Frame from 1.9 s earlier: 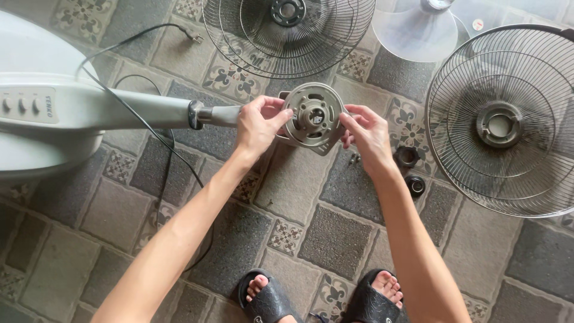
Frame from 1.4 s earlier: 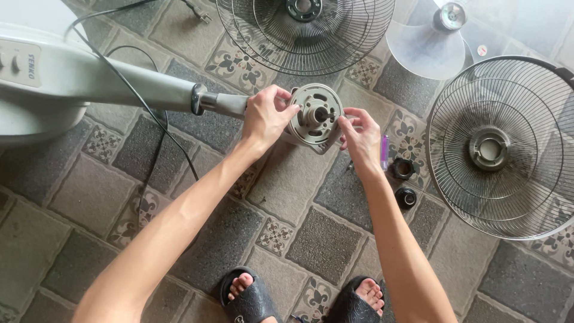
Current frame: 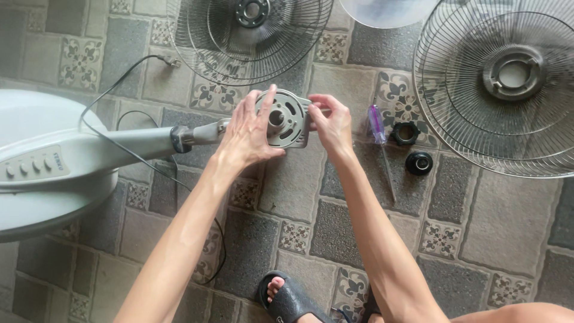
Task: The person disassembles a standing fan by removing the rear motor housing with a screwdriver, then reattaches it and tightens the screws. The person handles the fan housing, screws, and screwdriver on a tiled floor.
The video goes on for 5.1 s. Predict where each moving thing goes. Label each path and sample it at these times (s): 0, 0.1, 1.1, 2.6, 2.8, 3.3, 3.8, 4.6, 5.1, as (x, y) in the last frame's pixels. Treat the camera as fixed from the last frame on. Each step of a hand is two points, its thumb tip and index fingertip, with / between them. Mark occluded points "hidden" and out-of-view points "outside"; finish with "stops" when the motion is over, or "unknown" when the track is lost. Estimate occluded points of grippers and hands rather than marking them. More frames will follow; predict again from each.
left hand: (281, 156)/(270, 83) (286, 153)/(266, 83) (285, 153)/(263, 85) (291, 150)/(273, 83) (293, 149)/(276, 82) (292, 148)/(268, 79) (286, 152)/(263, 82) (287, 153)/(263, 83) (284, 139)/(247, 99)
right hand: (310, 106)/(309, 98) (308, 99)/(308, 91) (319, 102)/(314, 94) (299, 94)/(295, 98) (303, 92)/(298, 96) (322, 86)/(311, 93) (310, 96)/(308, 106) (299, 104)/(303, 96) (292, 102)/(294, 83)

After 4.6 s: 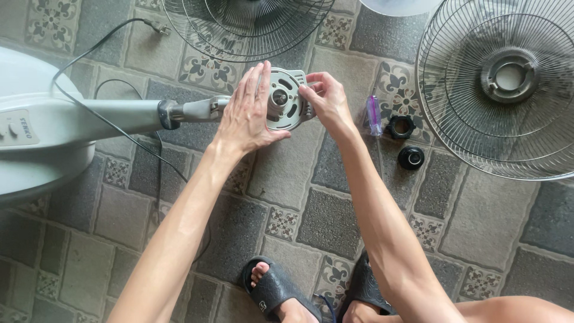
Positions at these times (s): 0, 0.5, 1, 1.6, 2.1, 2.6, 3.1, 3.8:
left hand: (286, 139)/(263, 62) (284, 124)/(246, 79) (263, 130)/(246, 126) (244, 95)/(245, 79) (249, 127)/(234, 116) (269, 137)/(263, 138) stops
right hand: (301, 87)/(306, 78) (294, 85)/(297, 63) (309, 97)/(308, 88) (307, 111)/(309, 108) (290, 84)/(290, 72) (286, 82)/(285, 72) (284, 80)/(281, 70) (286, 73)/(281, 66)

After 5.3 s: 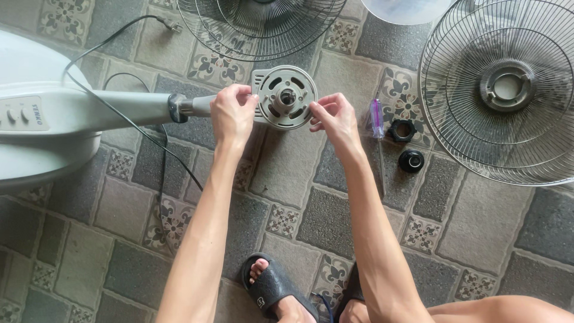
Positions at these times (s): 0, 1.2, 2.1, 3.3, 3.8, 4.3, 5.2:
left hand: (254, 96)/(248, 89) (253, 107)/(248, 110) (277, 69)/(272, 69) (265, 125)/(266, 57) (247, 107)/(246, 117) (244, 107)/(247, 111) (261, 57)/(243, 54)
right hand: (313, 102)/(318, 102) (291, 74)/(288, 67) (324, 96)/(311, 95) (293, 112)/(297, 59) (246, 79)/(247, 74) (246, 81)/(247, 76) (295, 59)/(288, 58)

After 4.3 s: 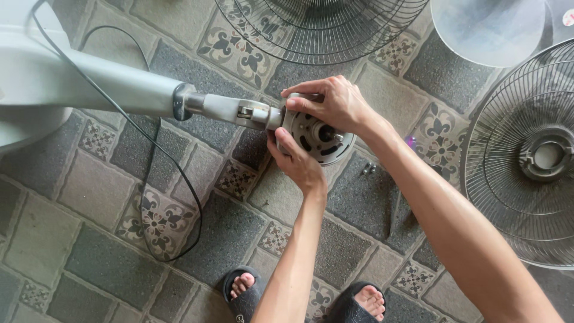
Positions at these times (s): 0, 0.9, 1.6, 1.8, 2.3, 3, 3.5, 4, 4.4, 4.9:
round grey slotted motor cover: (319, 131) (332, 126) (332, 131) (329, 128) (332, 126) (325, 122) (324, 122) (314, 119) (325, 127) (324, 130)
left hand: (279, 132)/(272, 126) (325, 92)/(297, 74) (347, 100)/(323, 96) (343, 101)/(317, 97) (359, 98)/(339, 88) (362, 116)/(354, 109) (360, 114)/(353, 108) (349, 59)/(338, 56) (295, 136)/(285, 144) (294, 143)/(283, 145)
right hand: (289, 104)/(287, 93) (354, 95)/(339, 84) (356, 102)/(341, 94) (354, 105)/(339, 97) (364, 154)/(358, 149) (349, 144)/(346, 133) (350, 139)/(346, 127) (338, 146)/(330, 146) (308, 148)/(288, 157) (303, 147)/(289, 145)

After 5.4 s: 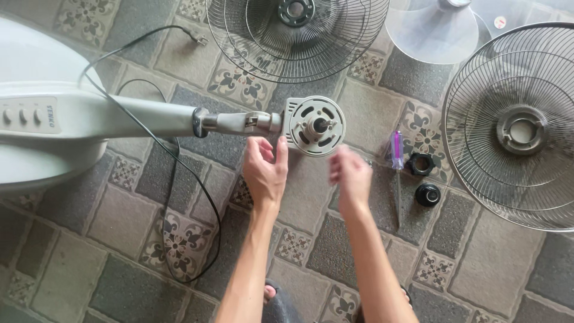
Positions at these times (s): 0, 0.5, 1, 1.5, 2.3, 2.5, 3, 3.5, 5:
round grey slotted motor cover: (315, 126) (314, 119) (314, 120) (315, 120) (319, 116) (320, 116) (318, 115) (318, 114) (319, 120)
left hand: (288, 139)/(273, 143) (309, 157)/(304, 79) (306, 149)/(304, 82) (310, 154)/(306, 80) (323, 144)/(312, 76) (322, 142)/(313, 78) (321, 151)/(313, 78) (316, 152)/(310, 80) (319, 159)/(312, 86)
right hand: (339, 145)/(330, 158) (334, 95)/(322, 93) (335, 92)/(322, 90) (339, 93)/(322, 92) (362, 94)/(332, 95) (362, 93)/(334, 94) (348, 91)/(333, 93) (404, 111)/(398, 110) (382, 151)/(384, 153)

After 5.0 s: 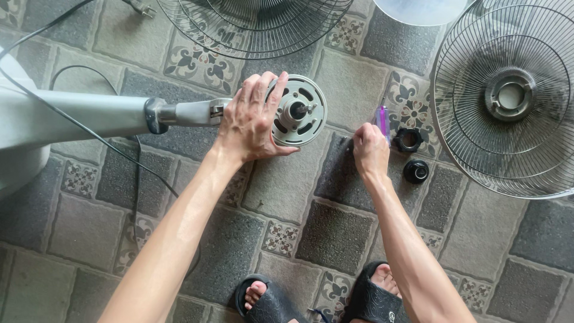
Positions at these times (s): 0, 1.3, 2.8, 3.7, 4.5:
small metal screw: (356, 137) (373, 118) (308, 107) stops
right hand: (358, 133)/(361, 135) (375, 126)/(374, 115) (309, 113)/(311, 106) (308, 111)/(318, 103) (306, 108)/(320, 104)

